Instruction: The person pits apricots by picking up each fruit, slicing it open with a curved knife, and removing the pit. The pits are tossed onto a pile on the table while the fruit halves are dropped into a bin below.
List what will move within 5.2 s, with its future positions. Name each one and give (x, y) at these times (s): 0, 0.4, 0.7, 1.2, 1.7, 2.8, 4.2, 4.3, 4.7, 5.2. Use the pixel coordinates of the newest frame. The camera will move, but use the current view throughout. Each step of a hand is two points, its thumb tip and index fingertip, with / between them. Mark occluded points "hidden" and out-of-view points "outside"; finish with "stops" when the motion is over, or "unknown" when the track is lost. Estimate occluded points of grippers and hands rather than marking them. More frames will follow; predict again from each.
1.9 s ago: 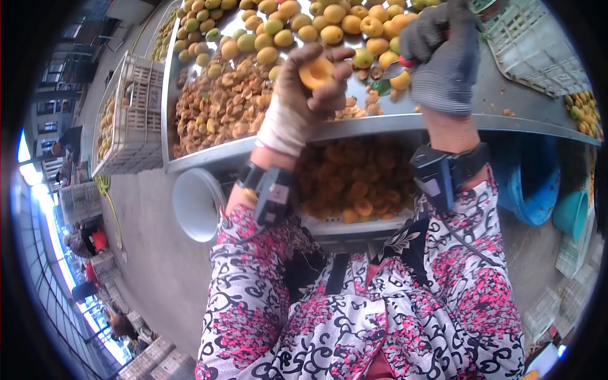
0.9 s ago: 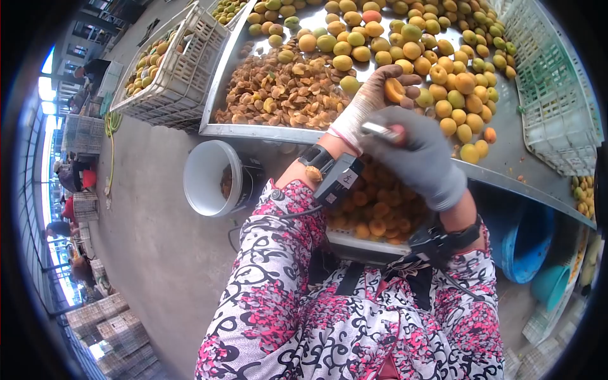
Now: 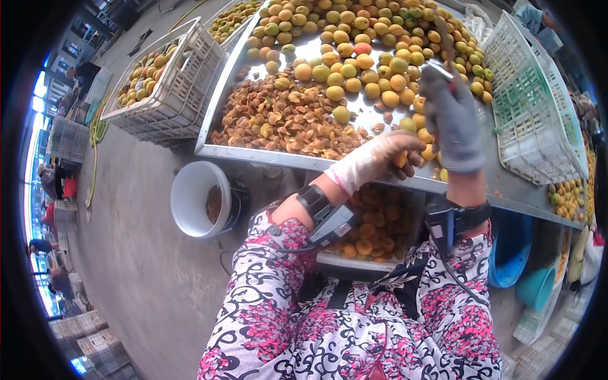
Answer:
curved knife with red handle: (447, 74) (477, 129) (468, 127) (434, 127) (415, 138) (417, 135) (406, 140) (405, 139) (405, 135) (436, 128)
yellow apricot: (334, 93) (334, 93) (337, 81) (385, 111) (388, 112) (398, 106) (395, 116) (397, 116) (406, 108) (409, 131)
left hand: (416, 144)/(422, 148) (417, 166)/(417, 153) (348, 102)/(343, 80) (388, 105)/(395, 97) (405, 117)/(402, 107) (421, 117)/(413, 96) (403, 100)/(407, 110) (404, 101)/(408, 108) (406, 108)/(411, 112) (413, 129)/(417, 125)
right hand: (430, 70)/(420, 71) (479, 129)/(466, 134) (469, 128)/(456, 133) (433, 132)/(420, 131) (412, 143)/(409, 135) (414, 138)/(408, 134) (400, 140)/(402, 126) (399, 140)/(396, 131) (403, 136)/(390, 135) (420, 133)/(418, 128)

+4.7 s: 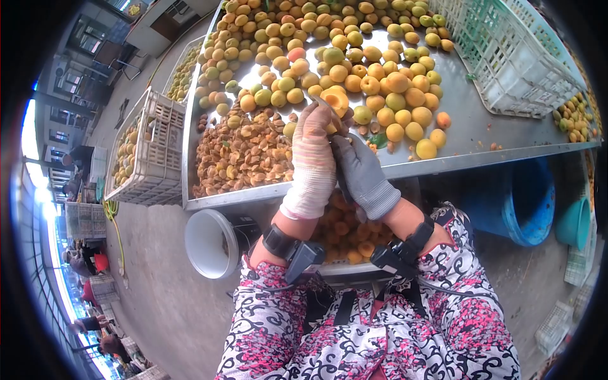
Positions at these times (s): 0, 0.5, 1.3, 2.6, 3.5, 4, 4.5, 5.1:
curved knife with red handle: (342, 132) (369, 110) (439, 84) (468, 83) (363, 107) (433, 81) (418, 89) (358, 123)
yellow apricot: (333, 103) (346, 126) (355, 152) (334, 127) (293, 135) hidden hidden hidden
yellow apricot: (337, 93) (337, 93) (337, 93) (337, 93) (337, 93) (337, 93) (337, 99) (332, 135)
left hand: (320, 107)/(335, 105) (334, 127)/(348, 116) (349, 129)/(368, 135) (344, 126)/(350, 114) (285, 113)/(295, 108) (347, 116)/(342, 91) (340, 109)/(331, 92) (330, 131)/(345, 120)
right hand: (336, 135)/(329, 138) (346, 127)/(353, 118) (424, 72)/(411, 88) (451, 65)/(443, 97) (343, 117)/(350, 109) (424, 79)/(413, 88) (408, 88)/(399, 99) (353, 128)/(346, 132)

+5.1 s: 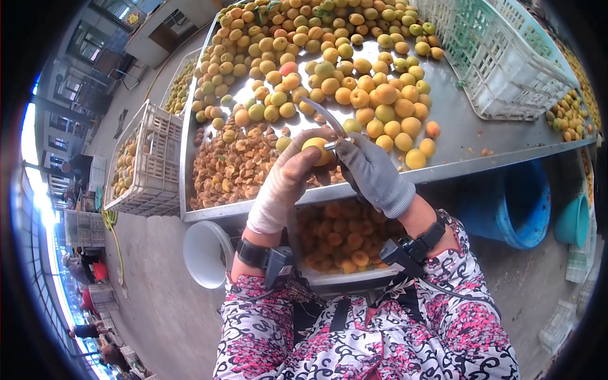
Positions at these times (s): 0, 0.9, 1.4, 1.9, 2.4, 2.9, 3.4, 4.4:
curved knife with red handle: (343, 138) (352, 127) (332, 147) (328, 148) (332, 144) (326, 152) (329, 149) (351, 138)
yellow apricot: (317, 151) (296, 132) (298, 134) (300, 132) (307, 126) (307, 135) (313, 132) (331, 156)
left hand: (314, 148)/(331, 136) (305, 132)/(299, 111) (275, 128)/(305, 115) (285, 125)/(307, 117) (300, 122)/(314, 118) (298, 119)/(311, 118) (307, 135)/(315, 114) (320, 161)/(334, 142)
right hand: (337, 144)/(332, 146) (345, 134)/(354, 133) (324, 157)/(324, 133) (319, 155)/(323, 145) (324, 153)/(328, 145) (316, 159)/(321, 143) (320, 153)/(324, 153) (334, 155)/(342, 145)

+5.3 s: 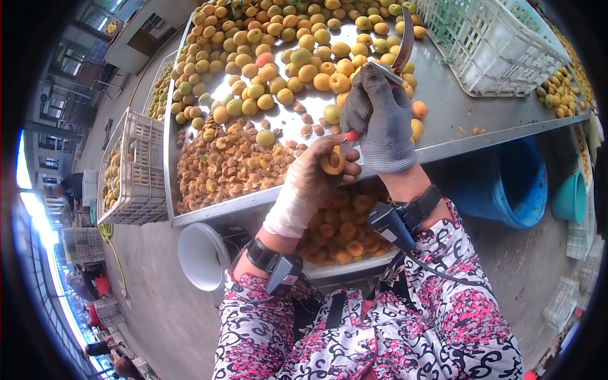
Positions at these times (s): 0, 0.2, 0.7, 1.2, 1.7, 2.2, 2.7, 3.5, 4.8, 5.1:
curved knife with red handle: (393, 75) (378, 87) (394, 78) (310, 132) (392, 71) (396, 73) (384, 83) (342, 107) (308, 143) (309, 141)
yellow apricot: (333, 161) (335, 162) (331, 158) (299, 144) (323, 205) hidden hidden hidden hidden hidden
yellow-orange apricot: (322, 82) (322, 82) (322, 82) (322, 82) (322, 82) (322, 82) (323, 94) (319, 122) (276, 124) (275, 117)
left hand: (324, 139)/(342, 138) (329, 140)/(346, 141) (324, 135)/(338, 134) (284, 126)/(302, 118) (325, 195)/(334, 175) (323, 93)/(321, 69) (318, 100)/(315, 81) (326, 145)/(307, 101) (261, 123)/(284, 108) (275, 119)/(289, 104)
right hand: (363, 70)/(356, 80) (340, 84)/(339, 84) (382, 66)/(375, 96) (301, 141)/(309, 129) (374, 70)/(369, 74) (380, 74)/(374, 77) (366, 85)/(360, 87) (337, 108)/(329, 126) (295, 149)/(296, 153) (295, 148)/(297, 153)

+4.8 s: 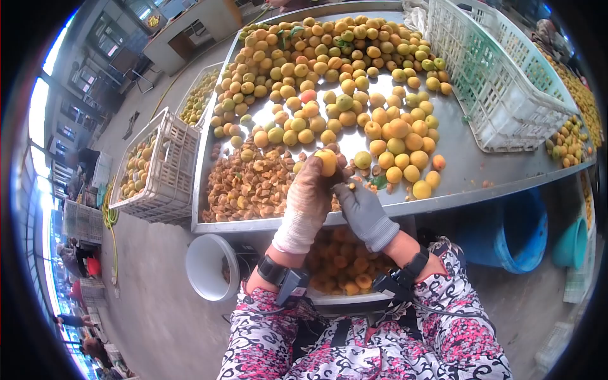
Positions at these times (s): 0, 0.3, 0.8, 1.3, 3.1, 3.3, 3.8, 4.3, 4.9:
curved knife with red handle: (348, 181) (350, 180) (355, 173) (355, 174) (378, 155) (432, 138) (423, 153) (445, 143) (430, 136)
yellow-orange apricot: (325, 161) (329, 157) (332, 152) (334, 158) (344, 179) (359, 193) (377, 203) (369, 191) (362, 231)
left hand: (315, 159)/(331, 148) (332, 159)/(339, 147) (338, 161)/(338, 142) (339, 159)/(337, 145) (335, 162)/(347, 161) (353, 170)/(367, 175) (372, 176)/(384, 181) (367, 174)/(372, 172) (365, 225)/(372, 198)
right hand: (338, 185)/(335, 188) (339, 185)/(336, 188) (345, 181)/(341, 176) (343, 184)/(343, 176) (360, 164)/(361, 167) (418, 133)/(409, 143) (395, 148)/(393, 142) (428, 129)/(420, 154) (421, 134)/(412, 151)

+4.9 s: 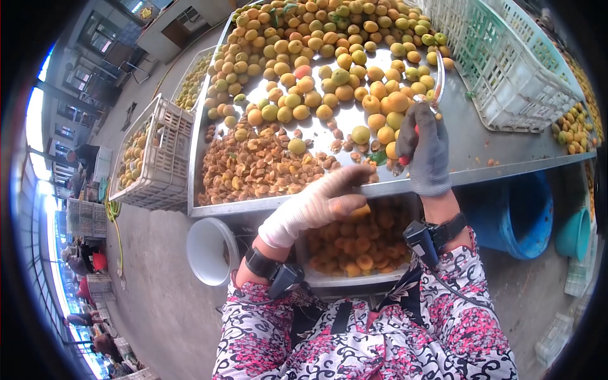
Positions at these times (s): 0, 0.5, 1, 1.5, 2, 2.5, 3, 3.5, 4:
curved knife with red handle: (432, 104) (417, 110) (392, 124) (357, 136) (357, 137) (354, 137) (351, 137) (351, 144) (346, 138)
orange apricot: hidden hidden (328, 131) (328, 136) (331, 142) (327, 147) (327, 146) (329, 152) (317, 144)
left hand: (362, 202)/(370, 173) (311, 89)/(307, 74) (310, 125)/(334, 115) (306, 126)/(336, 121) (315, 133)/(333, 126) (313, 132)/(335, 130) (313, 134)/(333, 133) (320, 139)/(338, 142) (325, 135)/(330, 135)
right hand: (422, 102)/(413, 121) (400, 112)/(390, 108) (381, 126)/(371, 126) (347, 145)/(341, 139) (348, 141)/(345, 142) (345, 141)/(342, 145) (343, 143)/(343, 147) (340, 149)/(348, 143) (336, 144)/(347, 138)

